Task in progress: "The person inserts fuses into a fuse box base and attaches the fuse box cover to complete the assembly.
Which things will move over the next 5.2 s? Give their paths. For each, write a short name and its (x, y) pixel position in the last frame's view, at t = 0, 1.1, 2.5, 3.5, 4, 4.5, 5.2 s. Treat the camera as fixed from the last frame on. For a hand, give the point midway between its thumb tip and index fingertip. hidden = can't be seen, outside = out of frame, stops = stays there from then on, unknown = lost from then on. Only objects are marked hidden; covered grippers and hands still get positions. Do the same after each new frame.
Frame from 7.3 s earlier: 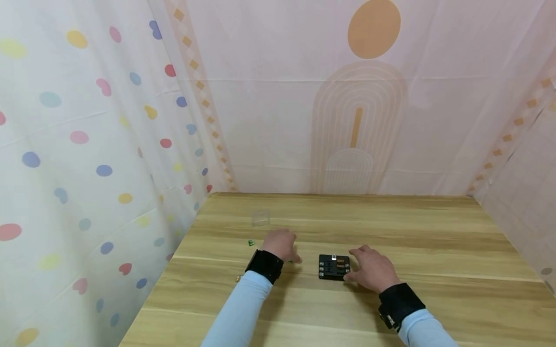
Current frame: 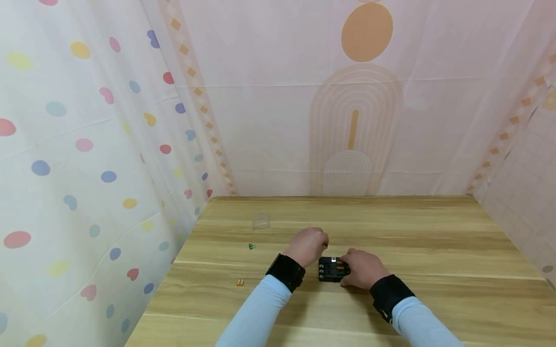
left hand: (312, 246) (316, 256) (315, 262) stops

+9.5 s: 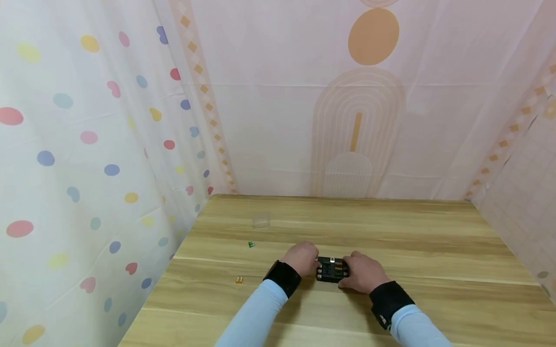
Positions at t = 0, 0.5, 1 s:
left hand: (302, 264) (296, 259) (290, 257)

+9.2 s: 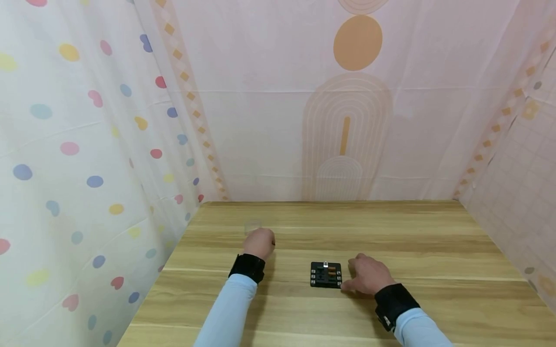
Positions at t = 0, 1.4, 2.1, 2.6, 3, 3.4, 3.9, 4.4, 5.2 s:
green blade fuse: hidden (299, 248) (308, 252) (311, 257) (313, 258) (316, 262) hidden hidden hidden

